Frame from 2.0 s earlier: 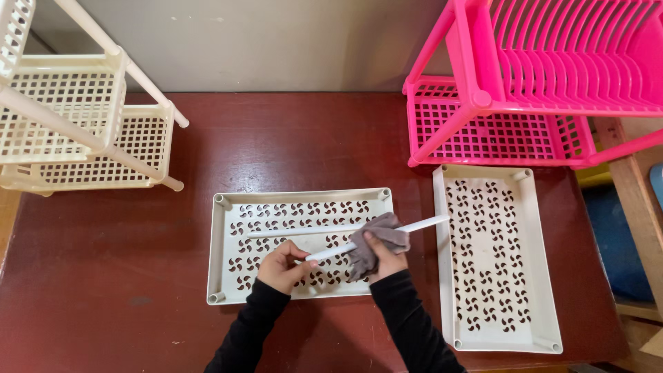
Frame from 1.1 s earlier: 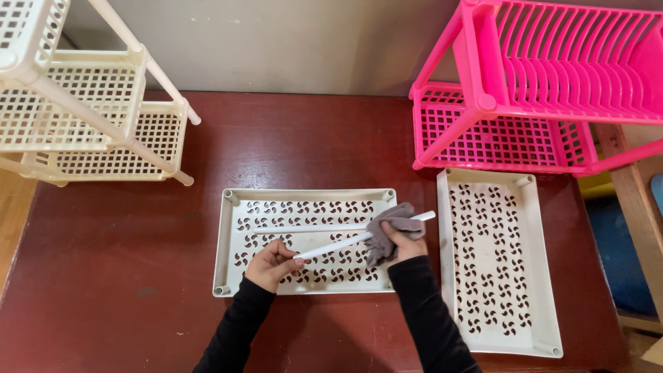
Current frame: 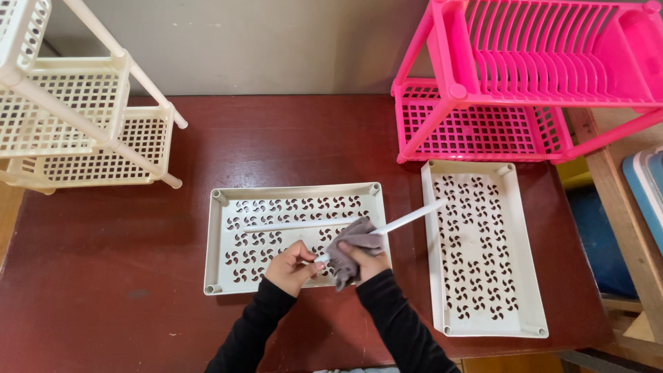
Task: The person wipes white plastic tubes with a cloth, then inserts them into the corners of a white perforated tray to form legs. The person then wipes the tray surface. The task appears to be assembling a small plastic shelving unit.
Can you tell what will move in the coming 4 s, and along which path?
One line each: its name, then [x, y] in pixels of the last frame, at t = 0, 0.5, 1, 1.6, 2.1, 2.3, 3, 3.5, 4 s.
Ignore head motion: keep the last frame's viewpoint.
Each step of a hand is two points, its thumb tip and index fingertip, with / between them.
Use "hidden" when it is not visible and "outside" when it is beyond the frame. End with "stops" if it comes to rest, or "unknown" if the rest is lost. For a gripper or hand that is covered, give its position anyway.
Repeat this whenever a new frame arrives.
grey cloth: [352, 249] [342, 250] [396, 228] [426, 236] [455, 243] [436, 240] [475, 231] [497, 223] [486, 215]
white plastic tube: [379, 231] [370, 230] [320, 239] [307, 222] [301, 199] stops
white plastic tube: hidden hidden hidden hidden [434, 251] [434, 251] [461, 232] [488, 204] [461, 187]
left hand: [320, 264]/[310, 263] [312, 264]/[304, 264] [255, 240]/[250, 244] [250, 239]/[249, 243] [317, 237]/[312, 223] [416, 259]/[416, 246] [471, 276]/[459, 249] [474, 255]/[470, 231] [459, 244]/[454, 223]
right hand: [346, 246]/[352, 233] [338, 245]/[342, 231] [388, 227]/[399, 221] [424, 229]/[433, 223] [447, 244]/[463, 227] [430, 260]/[447, 223] [460, 238]/[466, 221] [522, 209]/[496, 201] [506, 217]/[489, 198]

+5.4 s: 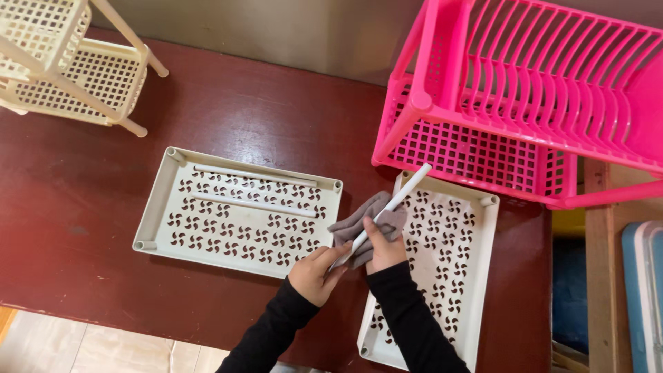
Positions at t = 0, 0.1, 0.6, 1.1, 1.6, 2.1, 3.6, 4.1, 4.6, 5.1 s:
grey cloth: [369, 224] [359, 229] [321, 220] [320, 213] [337, 211] [338, 215] [350, 220] [350, 221] [337, 220] [342, 221]
white plastic tube: [380, 216] [373, 218] [320, 213] [313, 218] [297, 228] [310, 228] [307, 228] [312, 231] [291, 226] [307, 232]
left hand: [342, 267]/[349, 245] [335, 269]/[340, 246] [285, 266]/[289, 244] [270, 261]/[277, 240] [250, 249]/[256, 239] [253, 243]/[264, 240] [256, 239]/[263, 232] [259, 240]/[270, 236] [237, 237]/[245, 231] [247, 250]/[255, 245]
right hand: [370, 220]/[375, 211] [360, 224]/[366, 214] [347, 218]/[333, 207] [330, 204]/[316, 211] [342, 204]/[343, 198] [347, 209]/[350, 203] [356, 214]/[355, 208] [356, 216]/[357, 207] [344, 214]/[346, 207] [346, 215]/[348, 208]

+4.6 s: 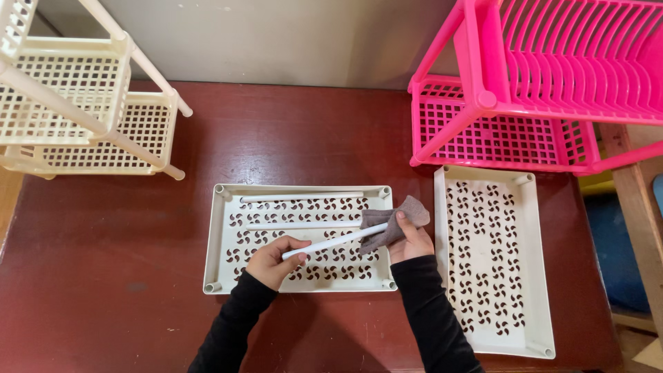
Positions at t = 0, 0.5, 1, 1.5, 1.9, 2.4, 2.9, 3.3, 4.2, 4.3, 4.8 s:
grey cloth: [394, 222] [398, 222] [403, 227] [410, 229] [374, 245] [368, 245] [357, 247] [391, 230] [398, 224] [386, 227] [372, 233]
white plastic tube: [351, 236] [368, 239] [374, 244] [368, 247] [382, 240] [377, 240] [373, 238] [366, 239] [364, 241] [368, 238] [370, 237]
left hand: [306, 257]/[310, 249] [319, 267]/[324, 260] [326, 273]/[331, 262] [326, 271]/[331, 259] [339, 272]/[343, 264] [333, 273]/[337, 264] [333, 276]/[335, 264] [320, 266]/[323, 258] [315, 265]/[321, 256] [321, 268]/[326, 258] [327, 271]/[331, 258]
right hand: [402, 215]/[398, 208] [403, 215]/[399, 209] [413, 221]/[409, 213] [415, 221]/[417, 213] [379, 235]/[378, 228] [374, 235]/[372, 227] [364, 236]/[363, 225] [394, 221]/[393, 215] [402, 213]/[399, 208] [386, 221]/[387, 212] [379, 221]/[370, 219]

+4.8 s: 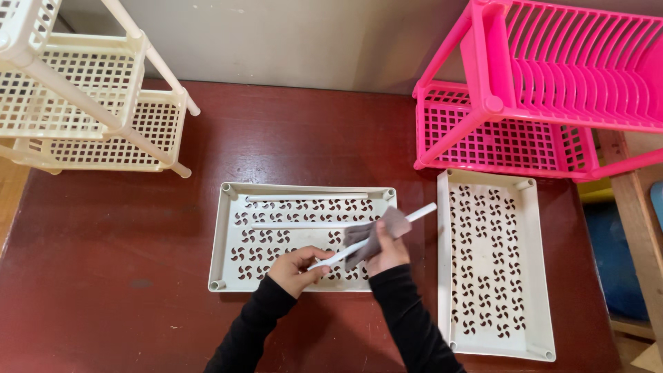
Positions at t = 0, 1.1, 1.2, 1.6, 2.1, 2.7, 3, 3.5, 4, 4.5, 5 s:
grey cloth: [374, 235] [352, 240] [345, 243] [346, 243] [353, 242] [345, 247] [396, 226] [390, 226] [402, 228] [402, 225] [411, 226]
white plastic tube: [372, 238] [370, 229] [369, 226] [368, 229] [376, 231] [375, 225] [365, 241] [365, 239] [366, 245] [368, 240] [371, 242]
left hand: [329, 271]/[333, 258] [326, 269]/[323, 262] [324, 269]/[321, 264] [322, 270]/[313, 267] [320, 267]/[320, 260] [323, 271]/[316, 267] [313, 267]/[307, 264] stops
right hand: [381, 223]/[372, 221] [359, 228]/[353, 226] [352, 232]/[350, 225] [347, 235]/[350, 224] [355, 234]/[362, 219] [346, 239]/[352, 225] [398, 217]/[396, 213] [392, 218]/[390, 217] [406, 217]/[400, 216] [411, 211]/[401, 213] [420, 213]/[413, 213]

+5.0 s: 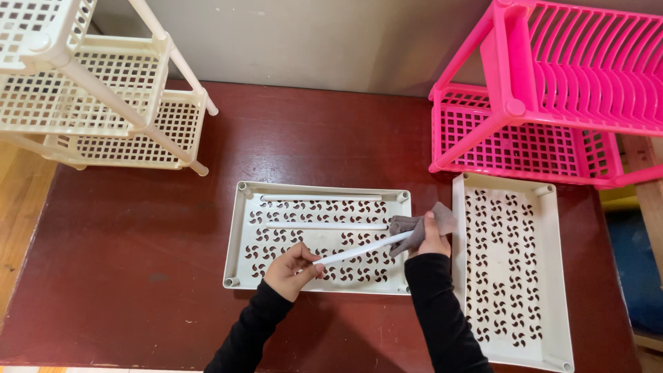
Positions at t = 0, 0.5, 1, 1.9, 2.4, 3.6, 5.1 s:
grey cloth: [421, 228] [414, 227] [434, 222] [449, 226] [474, 227] [446, 227] [417, 247]
white plastic tube: [380, 243] [379, 243] [380, 243] [407, 248] [429, 244] [439, 235] [438, 237]
left hand: [321, 268]/[315, 266] [319, 266]/[316, 266] [317, 266]/[316, 267] [343, 268]/[340, 274] [363, 261]/[359, 268] [375, 264]/[369, 264] [390, 278]/[384, 274]
right hand: [429, 215]/[423, 215] [426, 216]/[417, 212] [442, 211]/[446, 204] [458, 213]/[461, 208] [485, 216]/[479, 211] [461, 212]/[450, 212] [428, 232]/[424, 226]

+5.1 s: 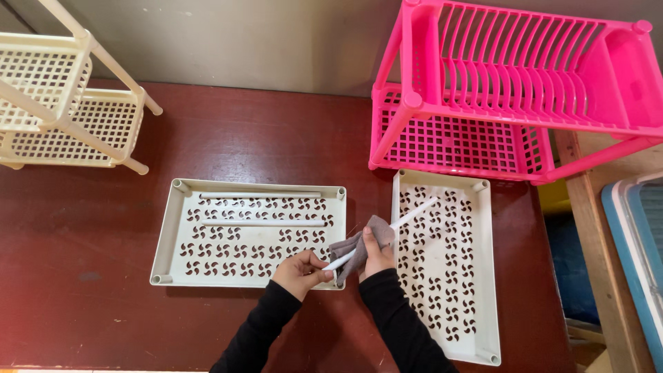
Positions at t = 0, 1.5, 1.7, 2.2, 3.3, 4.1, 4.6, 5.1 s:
grey cloth: [362, 245] [370, 236] [340, 248] [339, 251] [340, 251] [344, 252] [324, 270] [320, 257]
white plastic tube: [379, 234] [372, 238] [371, 229] [375, 231] [378, 222] [367, 210] [294, 213] [273, 221]
left hand: [328, 274]/[323, 270] [313, 268]/[305, 264] [319, 269]/[310, 267] [319, 269]/[310, 267] [324, 271]/[315, 270] [316, 246]/[315, 237] [309, 235]/[318, 240] [290, 234]/[301, 228]
right hand: [371, 229]/[371, 224] [373, 225]/[369, 223] [348, 234]/[349, 227] [346, 237]/[347, 229] [340, 245]/[348, 234] [348, 232]/[342, 230] [320, 257]/[314, 269] [312, 260]/[311, 248]

